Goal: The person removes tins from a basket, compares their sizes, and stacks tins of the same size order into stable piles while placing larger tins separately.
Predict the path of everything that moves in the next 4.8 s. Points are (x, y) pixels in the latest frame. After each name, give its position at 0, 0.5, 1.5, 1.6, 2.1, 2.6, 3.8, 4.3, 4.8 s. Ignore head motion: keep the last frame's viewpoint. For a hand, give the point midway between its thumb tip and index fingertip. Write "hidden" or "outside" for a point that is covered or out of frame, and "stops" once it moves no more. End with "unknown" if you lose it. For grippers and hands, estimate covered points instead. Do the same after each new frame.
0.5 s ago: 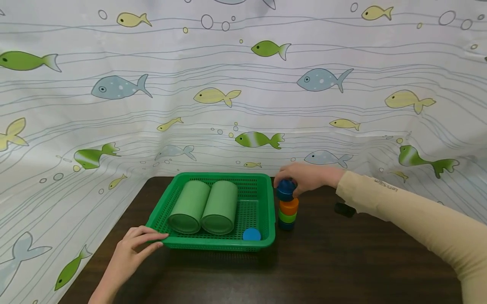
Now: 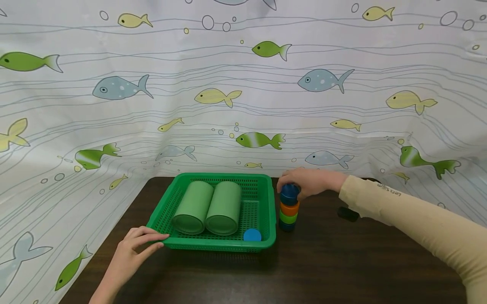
right hand: (286, 197) (287, 199) (281, 198) (280, 198) (272, 199) (256, 205) (241, 238) (245, 244) (248, 240)

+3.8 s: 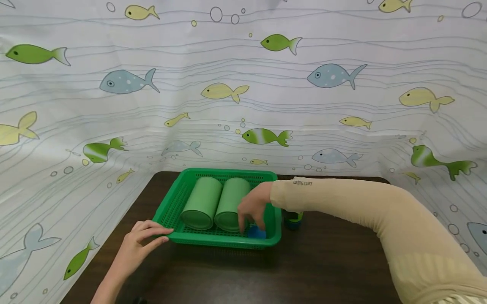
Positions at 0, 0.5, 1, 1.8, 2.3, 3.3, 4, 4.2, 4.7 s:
small blue tin: (257, 232) (256, 232) (258, 229) (256, 220) (258, 215) (269, 200) (281, 188) (283, 186) (293, 178)
right hand: (247, 236) (250, 241) (253, 237) (252, 228) (252, 220) (263, 205) (274, 192) (277, 188) (286, 180)

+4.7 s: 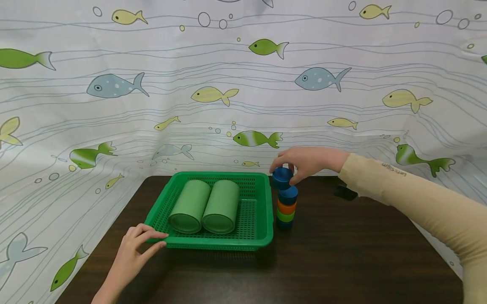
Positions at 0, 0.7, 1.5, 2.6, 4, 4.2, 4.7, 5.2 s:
small blue tin: (282, 178) (287, 182) stops
right hand: (276, 181) (283, 183) (284, 186) (285, 187) (243, 190) (237, 191) (226, 202) (217, 212)

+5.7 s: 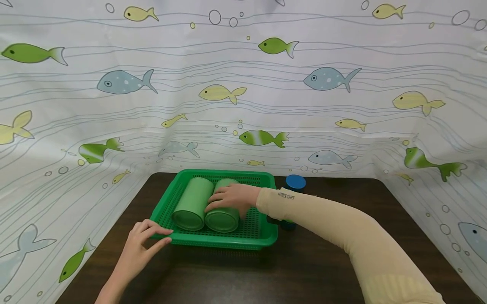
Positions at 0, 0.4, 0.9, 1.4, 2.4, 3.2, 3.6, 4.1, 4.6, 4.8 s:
large light green tin: (224, 207) (224, 206) (225, 207) (228, 208) (226, 205) (225, 194) (229, 186) (231, 187) stops
right hand: (219, 218) (218, 223) (218, 224) (218, 224) (212, 213) (213, 193) (218, 182) (222, 178) stops

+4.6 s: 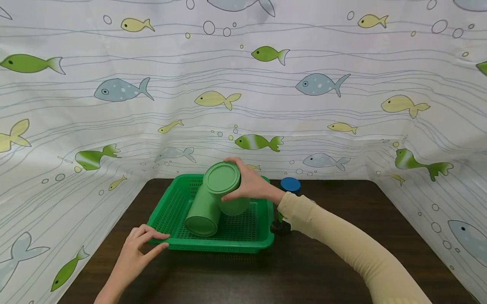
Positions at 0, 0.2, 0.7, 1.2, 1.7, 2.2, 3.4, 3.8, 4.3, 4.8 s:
large light green tin: (227, 188) (228, 188) (233, 179) (243, 166) (260, 151) (282, 139) (326, 153) (329, 168) (328, 187) (327, 202)
right hand: (219, 180) (220, 179) (227, 166) (239, 151) (257, 135) (281, 122) (331, 138) (333, 154) (332, 175) (329, 190)

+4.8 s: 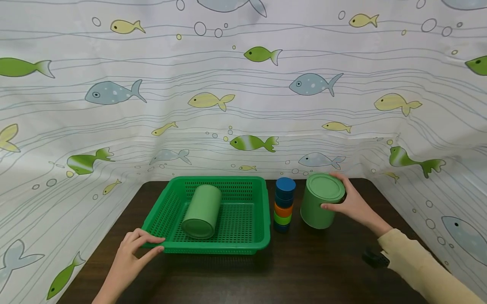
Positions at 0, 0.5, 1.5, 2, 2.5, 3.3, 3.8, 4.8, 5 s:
large light green tin: (322, 201) (320, 207) (320, 210) (320, 211) (313, 215) stops
right hand: (324, 189) (324, 196) (325, 199) (325, 199) (327, 189) (302, 151) (262, 143) (193, 185) (187, 195)

